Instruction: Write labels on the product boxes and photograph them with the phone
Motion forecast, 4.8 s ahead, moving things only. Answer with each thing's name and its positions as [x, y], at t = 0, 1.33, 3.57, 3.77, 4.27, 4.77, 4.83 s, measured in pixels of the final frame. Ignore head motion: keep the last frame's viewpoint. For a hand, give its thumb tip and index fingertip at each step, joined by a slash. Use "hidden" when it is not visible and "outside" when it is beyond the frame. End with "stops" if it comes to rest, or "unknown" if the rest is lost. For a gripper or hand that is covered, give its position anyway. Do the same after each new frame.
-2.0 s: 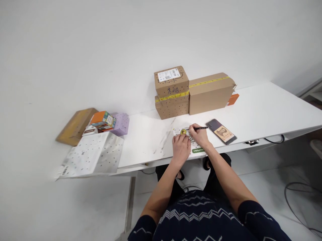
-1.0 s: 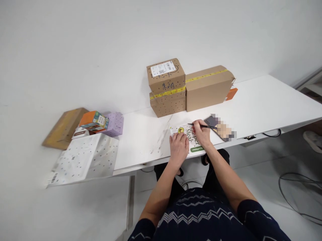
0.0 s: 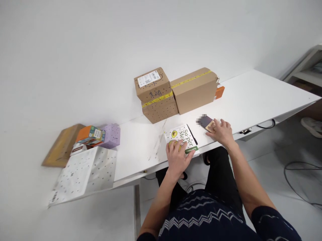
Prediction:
small white avocado Super Meal box: [180, 140] hidden [174, 137] [182, 138] [177, 140] [149, 143] [141, 143]
smartphone in picture case: [209, 125] [173, 146] [191, 135] [212, 124] [206, 126] [209, 128] [209, 128]
right hand: [207, 132]/[214, 120] [180, 138]/[164, 142] [199, 130]/[184, 130] [212, 122]/[209, 118] [202, 129]/[206, 122] [200, 134]/[201, 127] [199, 135]/[199, 128]

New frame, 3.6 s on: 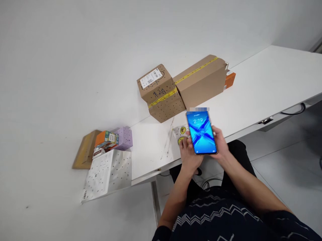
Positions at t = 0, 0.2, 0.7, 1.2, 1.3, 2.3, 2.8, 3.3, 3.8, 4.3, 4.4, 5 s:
small white avocado Super Meal box: [182, 135] [191, 136] [186, 138] [158, 143] [151, 143] [142, 126] stops
smartphone in picture case: [201, 132] [224, 117] [217, 119] [221, 122] stops
small orange printed box: [107, 140] [107, 140] [107, 140] [107, 140] [107, 140] [103, 141] [186, 139] [189, 138] [186, 142] [183, 138] [184, 138] [187, 141]
left hand: [204, 147]/[198, 139] [209, 148]/[199, 139] [204, 149]/[192, 138] [169, 151]/[159, 143] [162, 150]/[152, 144] [106, 139]/[93, 139] [190, 145]/[178, 136] [188, 150]/[181, 139] [180, 144]/[181, 139] [184, 146]/[180, 137] [185, 148]/[180, 138] [186, 143]/[183, 135]
right hand: [209, 125]/[193, 127] [223, 114]/[219, 110] [212, 123]/[216, 115] [211, 130]/[211, 122] [210, 131]/[209, 123] [196, 157]/[192, 152] [203, 156]/[198, 152] [194, 149]/[195, 137] [196, 142]/[192, 137] [195, 143]/[189, 136] [197, 144]/[190, 137] [192, 141]/[193, 128]

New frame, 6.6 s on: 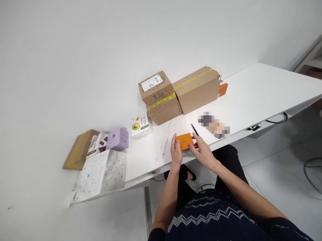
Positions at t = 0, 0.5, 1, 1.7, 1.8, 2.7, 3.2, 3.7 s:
black pen: [195, 131] [195, 131] [195, 131] [201, 134] [205, 134] [188, 132] stops
left hand: [177, 141]/[176, 134] [181, 152]/[175, 141] [178, 139]/[175, 133] [179, 140]/[177, 135] [179, 139]/[178, 135] [180, 138]/[177, 134] stops
right hand: [191, 144]/[189, 134] [193, 149]/[190, 139] [191, 140]/[189, 135] [201, 133]/[197, 130] [204, 130]/[200, 127] [185, 130]/[185, 132] [184, 131]/[184, 133] [182, 131]/[184, 134]

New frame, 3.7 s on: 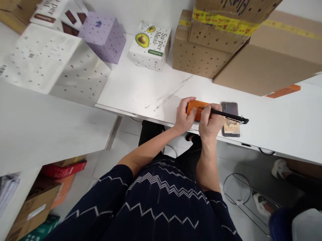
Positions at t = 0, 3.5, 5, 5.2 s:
black pen: [226, 115] [210, 119] stops
smartphone in picture case: [231, 119] [230, 133] [234, 127] [234, 127]
small orange printed box: [197, 110] [200, 116] [150, 22] [154, 27]
left hand: [196, 107]/[195, 100] [194, 107]/[192, 99] [153, 50]/[140, 40] [159, 55]/[145, 42]
right hand: [209, 105]/[205, 109] [246, 136]/[232, 121] [214, 128]/[213, 124] [212, 128]/[211, 124]

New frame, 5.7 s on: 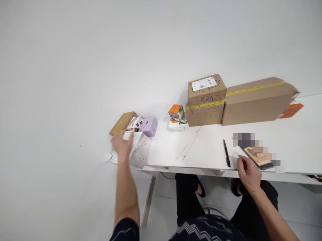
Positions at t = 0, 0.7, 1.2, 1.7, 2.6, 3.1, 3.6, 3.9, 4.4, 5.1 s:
black pen: [226, 153] [226, 153] [226, 153] [233, 146] [261, 149] [251, 153] [254, 153] [249, 156] [273, 160] [254, 125]
large white avocado Super Meal box: [134, 150] [172, 153] [195, 144] [197, 146] [209, 140] [211, 141] [213, 144] [213, 148] [224, 155] [215, 152]
left hand: [135, 134]/[127, 132] [163, 142]/[162, 140] [167, 133]/[166, 130] [176, 138]/[184, 141] [178, 140]/[181, 135] [193, 157]/[188, 144] [187, 145]/[185, 139] [191, 150]/[189, 142] [175, 171]/[172, 156] [228, 150]/[230, 145]
right hand: [239, 161]/[239, 157] [222, 158]/[222, 151] [230, 155]/[232, 148] [232, 152]/[227, 150] [250, 148]/[239, 145] [239, 157]/[237, 148] [240, 150]/[240, 145] [238, 155]/[236, 151] [268, 159]/[266, 143] [234, 124]/[230, 124]

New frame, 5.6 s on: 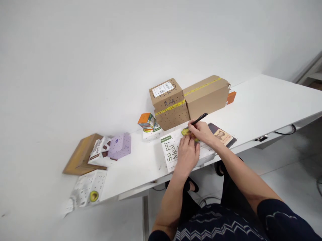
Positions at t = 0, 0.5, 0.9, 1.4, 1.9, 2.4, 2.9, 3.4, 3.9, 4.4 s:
black pen: [198, 120] [202, 115] [198, 115] [194, 117] [196, 116] [221, 114] [208, 134] [209, 137] [210, 140] [210, 140]
left hand: [198, 143]/[196, 136] [197, 143]/[197, 136] [197, 144]/[197, 137] [196, 144]/[196, 137] [197, 144]/[196, 137] [196, 144]/[196, 137] [196, 143]/[196, 137] [197, 143]/[195, 136] [197, 143]/[196, 136] [191, 140]/[192, 136]
right hand: [189, 125]/[189, 129] [190, 121]/[188, 123] [188, 123]/[188, 125] [187, 123]/[187, 126] [189, 122]/[189, 125] [208, 122]/[207, 125] [206, 142]/[205, 141] [229, 136]/[231, 131] [213, 139]/[219, 127] [213, 137]/[218, 127]

